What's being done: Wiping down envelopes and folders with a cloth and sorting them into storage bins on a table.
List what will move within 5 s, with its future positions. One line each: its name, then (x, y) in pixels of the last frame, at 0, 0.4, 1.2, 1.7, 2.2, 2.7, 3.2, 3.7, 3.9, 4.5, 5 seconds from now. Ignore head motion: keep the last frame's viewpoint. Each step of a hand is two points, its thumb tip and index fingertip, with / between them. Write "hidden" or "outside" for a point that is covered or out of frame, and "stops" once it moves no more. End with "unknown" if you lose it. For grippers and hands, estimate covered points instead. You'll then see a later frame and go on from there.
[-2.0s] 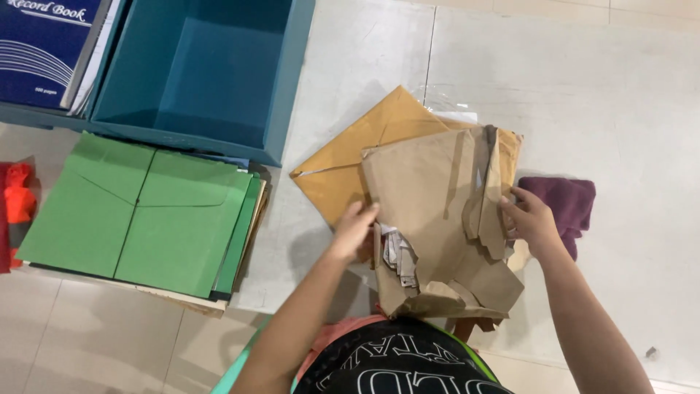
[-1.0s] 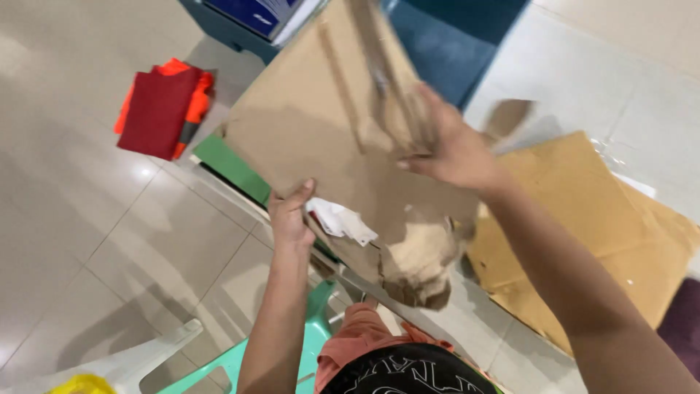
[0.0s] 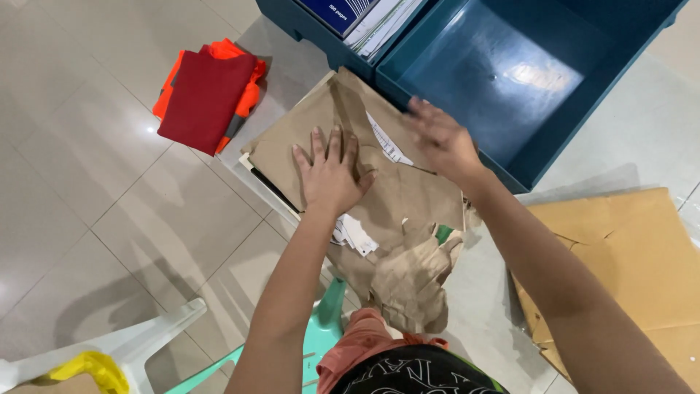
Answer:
torn brown paper envelope: (361, 195) (358, 192) (363, 164) (371, 166) (369, 160) (379, 167) stops
plain yellow envelope: (618, 263) (618, 263) (618, 263) (618, 263) (618, 263) (618, 263) (581, 251) (591, 297) (605, 311) (585, 309) (578, 314)
purple cloth: outside outside outside outside outside outside outside outside outside (596, 344) (627, 269)
left hand: (372, 175)/(349, 134) (368, 175)/(359, 135) (385, 193)/(389, 163) (417, 241)/(419, 200) (420, 223)/(410, 191) (536, 293)/(541, 259) (534, 315)/(550, 292) (569, 377)/(577, 363) (565, 337)/(563, 309) (500, 276)/(502, 274) (492, 275)/(496, 274)
right hand: (413, 135)/(404, 115) (384, 188)/(379, 157) (400, 276)/(402, 256) (410, 253)/(407, 237) (480, 231)/(478, 222) outside (687, 373)/outside outside outside (544, 363)/(545, 316) (558, 278)/(570, 243)

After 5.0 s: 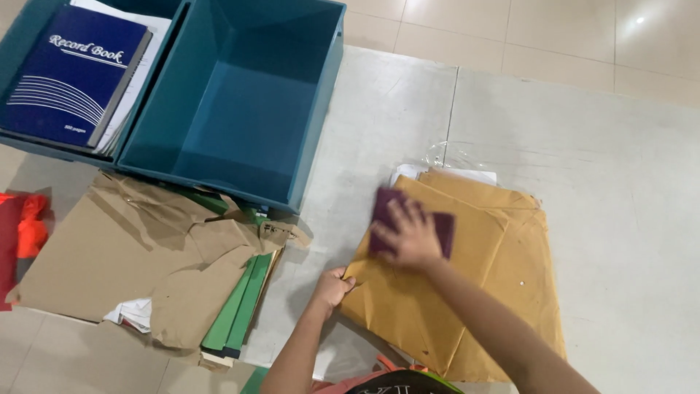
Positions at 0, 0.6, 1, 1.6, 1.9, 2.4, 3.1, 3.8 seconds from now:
plain yellow envelope: (424, 274) (412, 273) (490, 300) (460, 286) (452, 286) (449, 281) (401, 281) (136, 303)
purple cloth: (410, 228) (394, 333) outside (429, 294) (520, 233) (496, 288) (557, 300) (557, 300)
left hand: (354, 280)/(359, 276) (335, 278)/(350, 270) (354, 284)/(358, 253) (385, 294)/(391, 286) (389, 292)/(394, 286) (385, 288)/(388, 282) (401, 383)/(405, 360) (57, 324)/(31, 320)
right hand: (381, 260)/(375, 225) (382, 343)/(363, 317) (604, 338)/(636, 260) (393, 327)/(392, 287) (460, 240)/(480, 211) (472, 316)/(469, 290) (400, 351)/(407, 314) (230, 284)/(232, 274)

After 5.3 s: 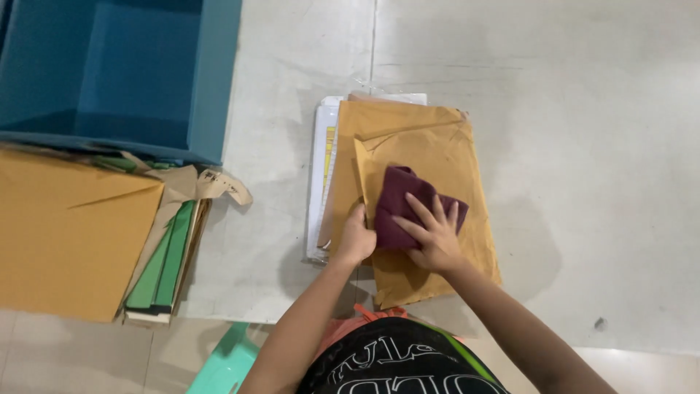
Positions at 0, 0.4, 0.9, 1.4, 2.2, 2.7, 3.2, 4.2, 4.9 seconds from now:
worn yellow envelope with handwriting: (427, 208) (417, 206) (420, 219) (413, 232) (402, 201) (399, 196) (396, 201) (332, 293) (161, 331)
purple cloth: (416, 208) (405, 137) (440, 253) (423, 258) (589, 191) (412, 155) (373, 239) (528, 227) (528, 227)
left hand: (383, 225)/(376, 204) (382, 227)/(378, 205) (383, 228)/(378, 203) (389, 220)/(383, 190) (354, 228)/(355, 218) (352, 238)/(354, 234) (345, 238)/(349, 235) (291, 304)/(304, 278) (225, 260)/(230, 234)
right hand: (411, 246)/(400, 215) (393, 176)/(389, 143) (437, 284)/(432, 255) (403, 302)/(410, 279) (571, 184)/(594, 171) (391, 195)/(395, 159) (376, 274)/(361, 249) (422, 206)/(419, 201) (199, 241)/(167, 241)

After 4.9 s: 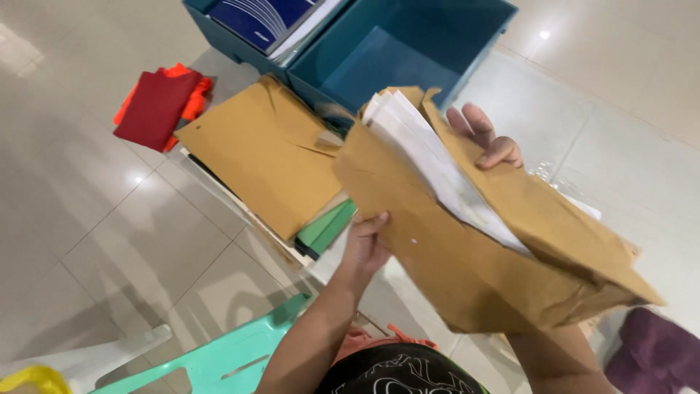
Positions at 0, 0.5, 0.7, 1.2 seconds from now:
worn yellow envelope with handwriting: (481, 224) (268, 170) (264, 163) (265, 135)
left hand: (381, 216)/(389, 199) (234, 174)/(213, 166) (232, 171)/(183, 157) (302, 150)/(307, 135)
right hand: (513, 183)/(493, 170) (365, 171)/(357, 150) (358, 167)/(352, 151) (374, 221)/(370, 199)

